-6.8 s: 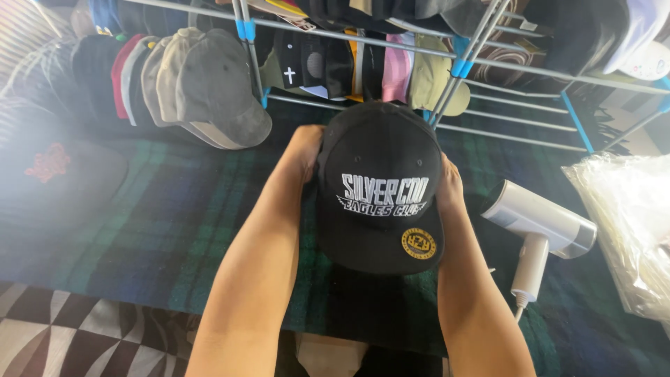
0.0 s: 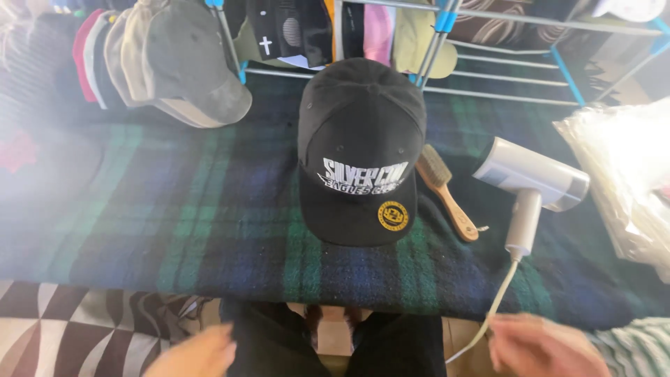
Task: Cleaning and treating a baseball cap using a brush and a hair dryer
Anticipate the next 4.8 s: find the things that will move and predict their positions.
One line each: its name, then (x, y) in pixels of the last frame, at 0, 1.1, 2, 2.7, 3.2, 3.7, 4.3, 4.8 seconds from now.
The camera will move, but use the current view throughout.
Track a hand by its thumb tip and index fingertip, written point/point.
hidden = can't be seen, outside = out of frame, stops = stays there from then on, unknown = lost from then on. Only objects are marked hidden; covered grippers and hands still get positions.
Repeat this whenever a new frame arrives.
left hand: (236, 319)/(237, 286) (310, 65)/(329, 83) (301, 82)/(321, 100) (298, 86)/(324, 101) (302, 98)/(324, 114) (302, 93)/(321, 106) (299, 109)/(312, 97) (298, 110)/(312, 100)
right hand: (492, 320)/(487, 324) (425, 91)/(404, 97) (423, 116)/(423, 104) (436, 121)/(435, 109) (429, 110)/(408, 103) (434, 103)/(405, 106) (434, 107)/(403, 101) (430, 109)/(423, 102)

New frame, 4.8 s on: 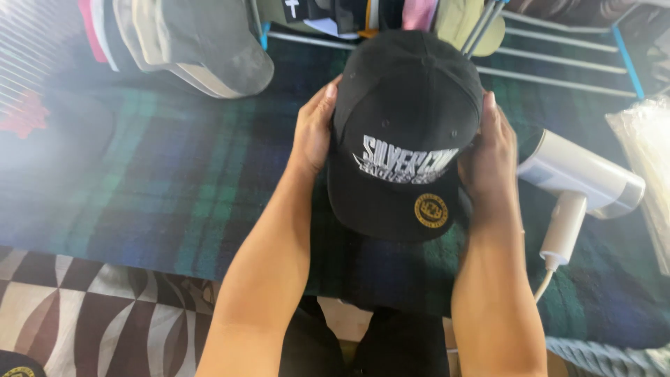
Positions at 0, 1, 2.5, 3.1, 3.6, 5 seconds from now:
wooden bristle brush: hidden (475, 181) (488, 186) (519, 99) (505, 134) (366, 209)
left hand: (334, 89)/(348, 77) (337, 85)/(350, 81) (336, 115)/(337, 95) stops
right hand: (491, 100)/(477, 90) (484, 212)/(495, 186) (470, 228)/(480, 205) (529, 149)/(536, 120) (502, 184)/(510, 154) (407, 233)/(394, 225)

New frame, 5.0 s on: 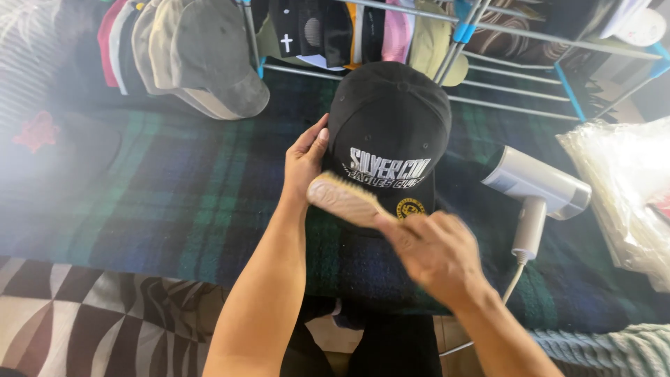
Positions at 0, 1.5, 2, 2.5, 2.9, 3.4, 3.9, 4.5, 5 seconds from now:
black baseball cap with white lettering: (387, 151) (388, 151) (388, 151) (386, 153) (387, 153) (391, 152) (404, 133) (400, 153) (390, 152)
wooden bristle brush: (359, 207) (366, 209) (422, 204) (466, 202) (475, 204) (476, 199) (410, 200) (379, 116) (322, 187)
left hand: (330, 130)/(327, 113) (328, 132)/(329, 116) (329, 129)/(329, 115) (327, 131)/(329, 116) (329, 132)/(330, 116) (328, 131)/(330, 115) (364, 208)/(369, 202) (373, 151)/(358, 111) (322, 191)/(308, 172)
right hand: (396, 228)/(384, 221) (404, 220)/(423, 228) (473, 222)/(462, 214) (497, 238)/(488, 213) (495, 243)/(490, 221) (481, 236)/(485, 216) (427, 252)/(442, 229) (458, 122)/(455, 102) (456, 125)/(453, 105)

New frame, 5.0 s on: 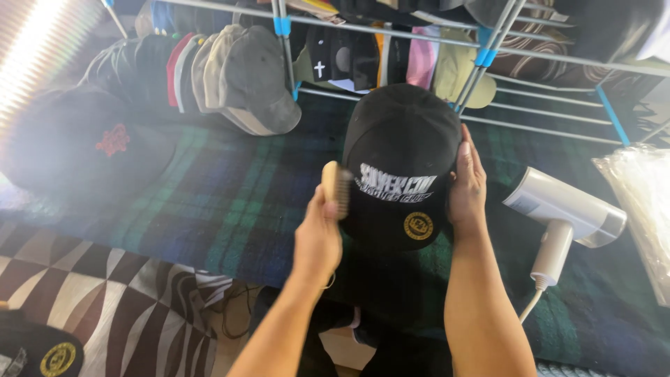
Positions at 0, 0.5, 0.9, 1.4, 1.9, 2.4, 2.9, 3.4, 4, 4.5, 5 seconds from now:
wooden bristle brush: (333, 199) (347, 106) (366, 136) (333, 163) (366, 102) (319, 176) (410, 221) (394, 252) (313, 193) (424, 224) (351, 229)
left hand: (332, 202)/(321, 185) (342, 125)/(334, 106) (354, 162)/(338, 128) (331, 172)/(321, 156) (358, 119)/(352, 94) (326, 181)/(314, 163) (393, 243)/(401, 217) (381, 264)/(389, 233) (301, 218)/(303, 195) (417, 242)/(420, 216) (340, 241)/(344, 216)
right hand: (464, 146)/(462, 127) (464, 146)/(462, 127) (472, 146)/(470, 129) (474, 148)/(471, 131) (464, 150)/(459, 129) (471, 149)/(466, 131) (464, 152)/(465, 130) (470, 154)/(467, 134) (459, 154)/(460, 132) (465, 145)/(460, 129) (458, 149)/(448, 134)

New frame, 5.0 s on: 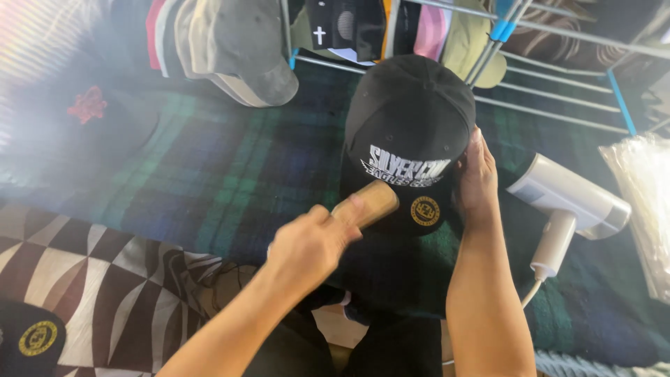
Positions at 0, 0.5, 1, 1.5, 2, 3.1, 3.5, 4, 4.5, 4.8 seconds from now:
wooden bristle brush: (358, 210) (289, 135) (320, 126) (347, 128) (407, 88) (366, 59) (422, 73) (353, 92) (351, 130) (330, 142)
left hand: (346, 222)/(352, 196) (301, 164)/(289, 137) (316, 135)/(307, 116) (347, 159)/(330, 127) (387, 115)/(393, 79) (353, 85)/(355, 81) (389, 85)/(400, 70) (350, 125)/(344, 96) (343, 158)/(329, 126) (333, 165)/(318, 140)
right hand: (476, 131)/(466, 113) (476, 133)/(464, 117) (483, 137)/(470, 126) (482, 141)/(461, 128) (476, 136)/(457, 125) (477, 134)/(469, 115) (477, 132)/(467, 113) (476, 133)/(465, 115) (480, 140)/(467, 126) (483, 142)/(470, 128)

